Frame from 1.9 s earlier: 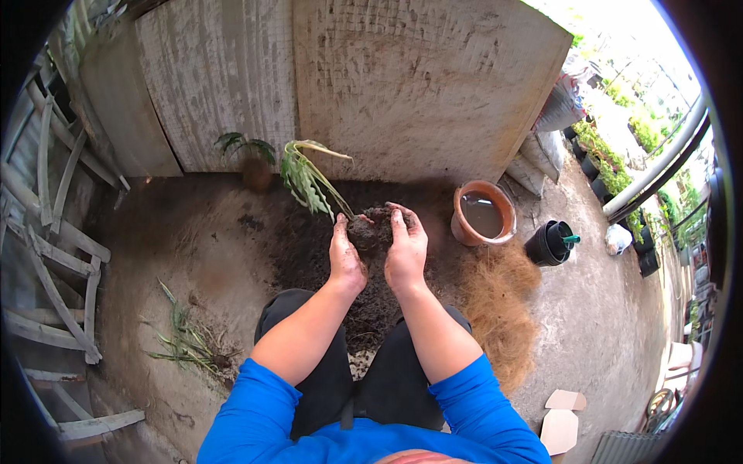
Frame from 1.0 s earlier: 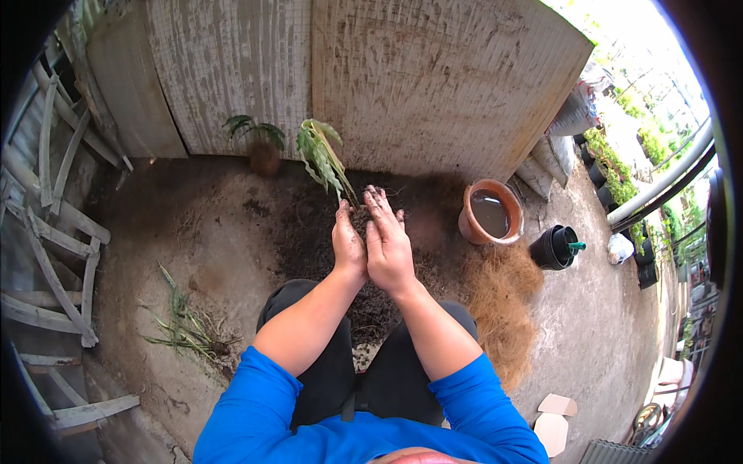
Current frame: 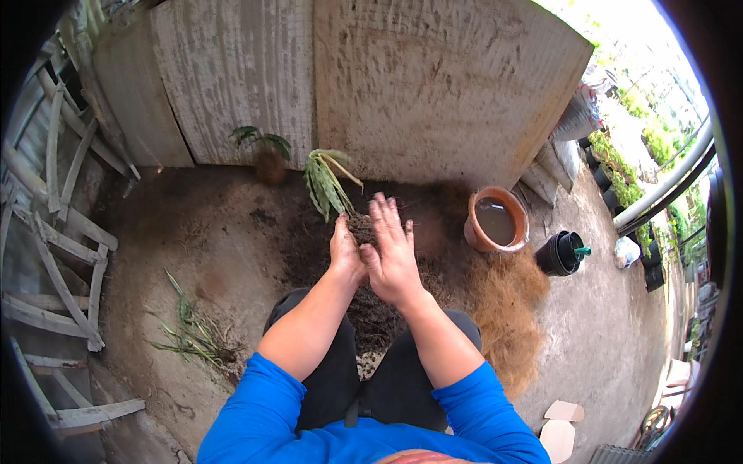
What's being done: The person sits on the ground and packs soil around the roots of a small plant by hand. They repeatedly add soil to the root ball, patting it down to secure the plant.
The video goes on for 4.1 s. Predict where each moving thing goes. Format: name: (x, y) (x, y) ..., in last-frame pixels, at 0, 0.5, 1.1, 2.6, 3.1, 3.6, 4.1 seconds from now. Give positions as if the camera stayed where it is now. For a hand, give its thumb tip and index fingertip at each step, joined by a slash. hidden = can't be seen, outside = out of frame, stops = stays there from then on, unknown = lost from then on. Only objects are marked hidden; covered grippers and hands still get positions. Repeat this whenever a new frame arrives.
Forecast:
right hand: (361, 246)/(375, 204) (354, 253)/(365, 212) (353, 256)/(365, 216) (364, 244)/(377, 203) (360, 247)/(367, 210) (359, 246)/(363, 212) (435, 216)/(442, 187)

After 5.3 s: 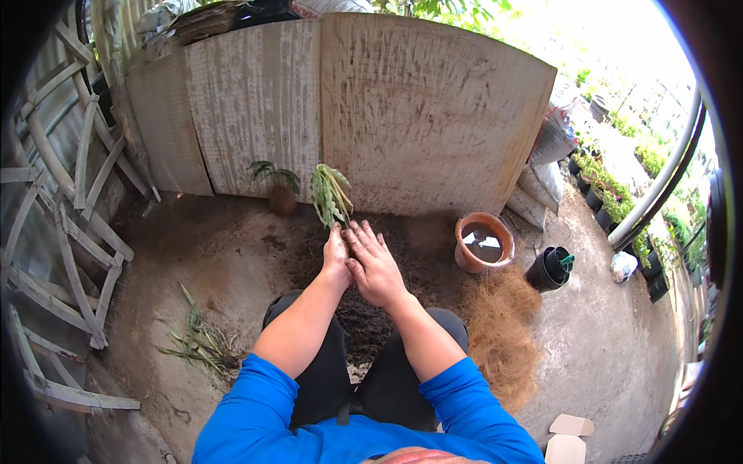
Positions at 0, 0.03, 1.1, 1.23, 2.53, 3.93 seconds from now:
leafy plant with soil root ball: (345, 226) (345, 228) (337, 239) (340, 235) (296, 230) (256, 241)
left hand: (336, 223)/(357, 220) (335, 223)/(357, 221) (322, 232)/(344, 233) (327, 229)/(350, 230) (296, 221)/(303, 225) (245, 231)/(265, 241)
right hand: (349, 261)/(352, 231) (351, 261)/(355, 230) (350, 263)/(358, 228) (342, 263)/(350, 232) (412, 300)/(407, 303) (365, 309)/(355, 315)

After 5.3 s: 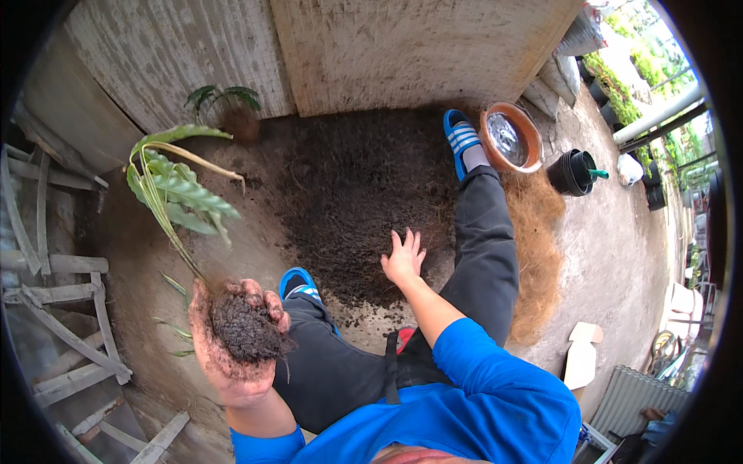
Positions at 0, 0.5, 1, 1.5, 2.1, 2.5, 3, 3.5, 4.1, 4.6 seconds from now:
leafy plant with soil root ball: (216, 290) (231, 285) (243, 287) (258, 260) (303, 232) (290, 229) (296, 229) (296, 232) (292, 232) (301, 223)
handful of dark soil: hidden hidden (387, 239) (381, 258) (390, 266) (395, 253) (401, 257) (391, 264) (398, 254) (405, 240)
left hand: (192, 287)/(233, 287) (209, 283)/(250, 284) (219, 282)/(256, 285) (238, 256)/(272, 249) (280, 227)/(319, 224) (270, 224)/(304, 220) (276, 224)/(310, 223) (279, 229)/(310, 225) (269, 229)/(304, 223) (273, 222)/(314, 215)
right hand: (385, 258)/(396, 232) (384, 259)/(389, 237) (379, 242)/(384, 234) (379, 253)/(378, 245) (389, 257)/(387, 247) (407, 243)/(403, 234) (414, 246)/(407, 239) (404, 250)/(391, 244) (414, 245)/(405, 240) (410, 241)/(407, 224)

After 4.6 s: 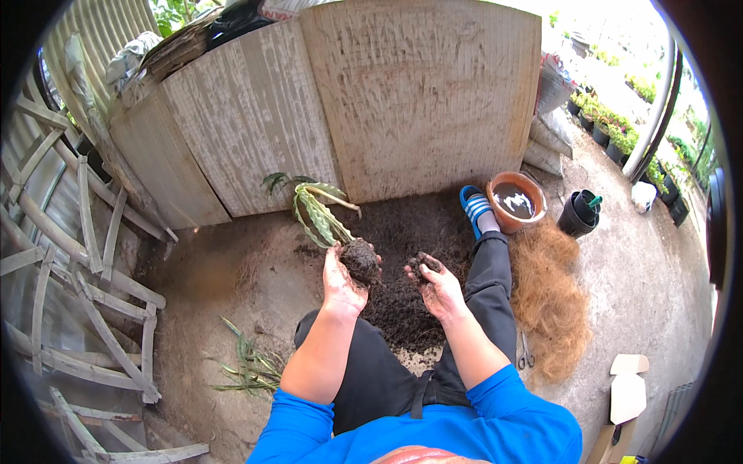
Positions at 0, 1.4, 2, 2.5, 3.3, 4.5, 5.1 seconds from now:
leafy plant with soil root ball: (351, 245) (337, 247) (350, 238) (355, 237) (355, 243) (384, 248) (390, 243)
left hand: (334, 243)/(359, 240) (325, 244)/(344, 235) (341, 236)/(358, 223) (346, 234)/(368, 224) (356, 239)/(381, 232) (363, 248)/(386, 245) (375, 247)/(396, 235)
right hand: (425, 265)/(422, 255) (405, 243)/(400, 237) (370, 249)/(365, 225) (370, 257)/(363, 231) (368, 291)/(359, 261) (400, 291)/(378, 267) (405, 277)/(390, 245)

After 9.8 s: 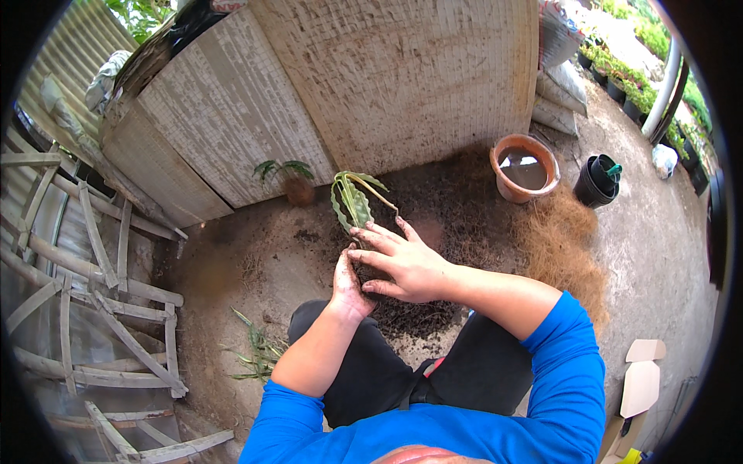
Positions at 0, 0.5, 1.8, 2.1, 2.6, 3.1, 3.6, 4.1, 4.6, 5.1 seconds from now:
leafy plant with soil root ball: (361, 237) (360, 236) (360, 235) (359, 236) (360, 236) (361, 237) (361, 238) (361, 237) (354, 239) (348, 245)

